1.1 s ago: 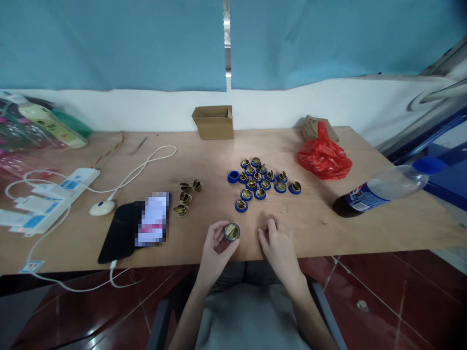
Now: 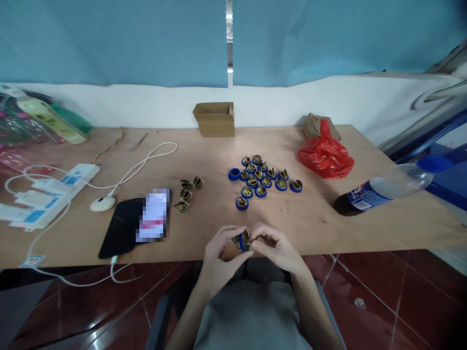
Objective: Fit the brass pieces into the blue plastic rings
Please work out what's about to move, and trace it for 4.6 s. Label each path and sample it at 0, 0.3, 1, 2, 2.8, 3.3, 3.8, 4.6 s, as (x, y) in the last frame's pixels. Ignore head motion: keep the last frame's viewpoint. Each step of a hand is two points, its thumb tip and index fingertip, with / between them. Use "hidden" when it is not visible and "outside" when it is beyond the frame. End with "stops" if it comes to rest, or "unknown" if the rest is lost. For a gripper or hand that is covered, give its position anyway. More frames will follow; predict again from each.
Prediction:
blue plastic ring with brass insert: (243, 241) (245, 245) (240, 239) (234, 236) (236, 237) (239, 234) (235, 232) (261, 220)
left hand: (249, 251)/(245, 231) (252, 256)/(248, 235) (241, 247)/(238, 230) (238, 242)/(233, 237) (241, 241)/(234, 235) (244, 243)/(238, 228) (239, 239)/(234, 225) (264, 223)/(258, 216)
right hand: (251, 243)/(251, 245) (252, 244)/(252, 247) (244, 249)/(247, 248) (241, 244)/(239, 246) (242, 243)/(240, 245) (238, 237)/(245, 232) (236, 230)/(245, 225) (273, 220)/(273, 226)

